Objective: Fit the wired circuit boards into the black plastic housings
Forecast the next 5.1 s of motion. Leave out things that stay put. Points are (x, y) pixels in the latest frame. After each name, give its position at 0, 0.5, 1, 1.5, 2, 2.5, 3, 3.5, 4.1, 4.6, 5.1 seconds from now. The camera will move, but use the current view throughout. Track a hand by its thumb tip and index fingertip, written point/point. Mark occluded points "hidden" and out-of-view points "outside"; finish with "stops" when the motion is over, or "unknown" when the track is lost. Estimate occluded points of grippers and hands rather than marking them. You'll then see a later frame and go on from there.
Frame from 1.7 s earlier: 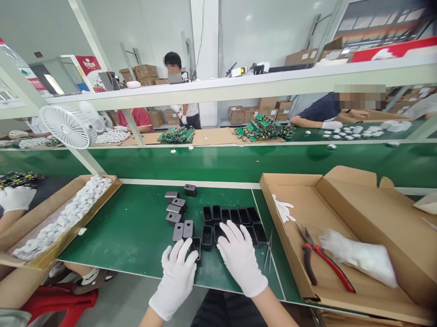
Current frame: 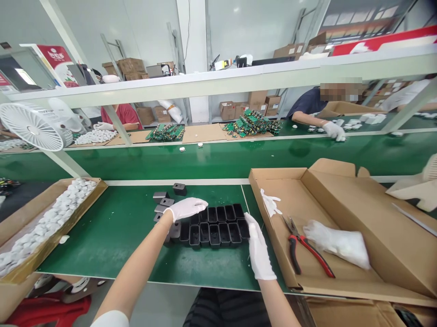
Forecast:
black plastic housing: (158, 218) (158, 218) (158, 218) (158, 218) (158, 218) (158, 218) (158, 218) (158, 218) (158, 218) (160, 221) (163, 226)
black plastic housing: (175, 232) (175, 232) (175, 232) (175, 232) (178, 245) (175, 245) (185, 235) (185, 237) hidden hidden hidden
black plastic housing: (184, 233) (184, 233) (184, 232) (185, 218) (186, 217) (186, 217) (186, 217) (186, 217) (186, 217) hidden hidden
left hand: (206, 208)/(208, 206) (206, 207)/(209, 204) (181, 225)/(183, 223) (184, 207)/(185, 205) (179, 251)/(176, 236) (173, 260)/(175, 264) (172, 254)/(185, 252) (168, 236)/(162, 218) (163, 237)/(167, 227) (168, 217)/(155, 205) unknown
right hand: (252, 224)/(246, 214) (250, 226)/(245, 215) (251, 209)/(246, 200) (254, 218)/(248, 209) (252, 225)/(247, 213) (254, 231)/(247, 217) (250, 230)/(245, 219) (250, 232)/(247, 220) (171, 230)/(164, 222) (181, 195)/(189, 192) (153, 208)/(154, 202)

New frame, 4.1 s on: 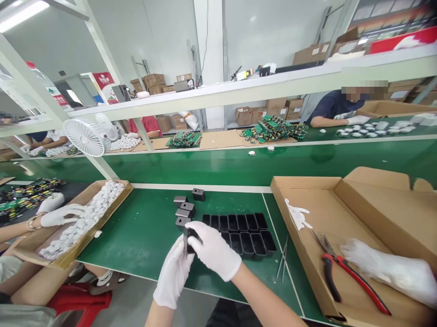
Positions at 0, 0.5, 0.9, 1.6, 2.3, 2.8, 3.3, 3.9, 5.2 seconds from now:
black plastic housing: (199, 194) (199, 194) (199, 194) (199, 194) (197, 192) hidden hidden (223, 206) hidden
black plastic housing: (180, 200) (180, 200) (180, 200) (180, 200) (180, 200) (180, 200) (180, 200) (180, 200) (191, 189)
black plastic housing: (182, 223) (181, 224) (184, 229) (189, 238) hidden hidden hidden hidden hidden
left hand: (185, 240)/(189, 231) (188, 222)/(176, 209) unknown
right hand: (193, 234)/(186, 225) (201, 200)/(208, 198) (177, 211)/(176, 205) (200, 201)/(205, 198) (196, 195)/(202, 189) (210, 190)/(216, 187) unknown

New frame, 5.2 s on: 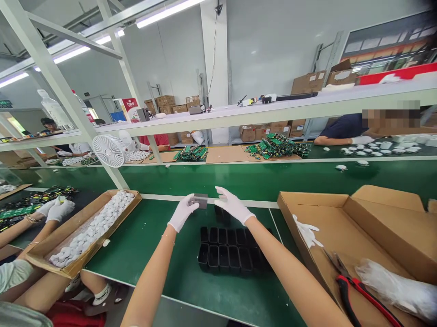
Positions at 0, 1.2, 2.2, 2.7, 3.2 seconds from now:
black plastic housing: (200, 201) (206, 213) (206, 221) (205, 208) hidden
left hand: (200, 204)/(200, 197) (210, 205)/(209, 205) (213, 214)/(210, 218) (206, 202)/(207, 200) unknown
right hand: (216, 201)/(216, 190) (225, 210)/(229, 206) (218, 210)/(222, 210) (211, 210)/(212, 196) (234, 208)/(233, 201)

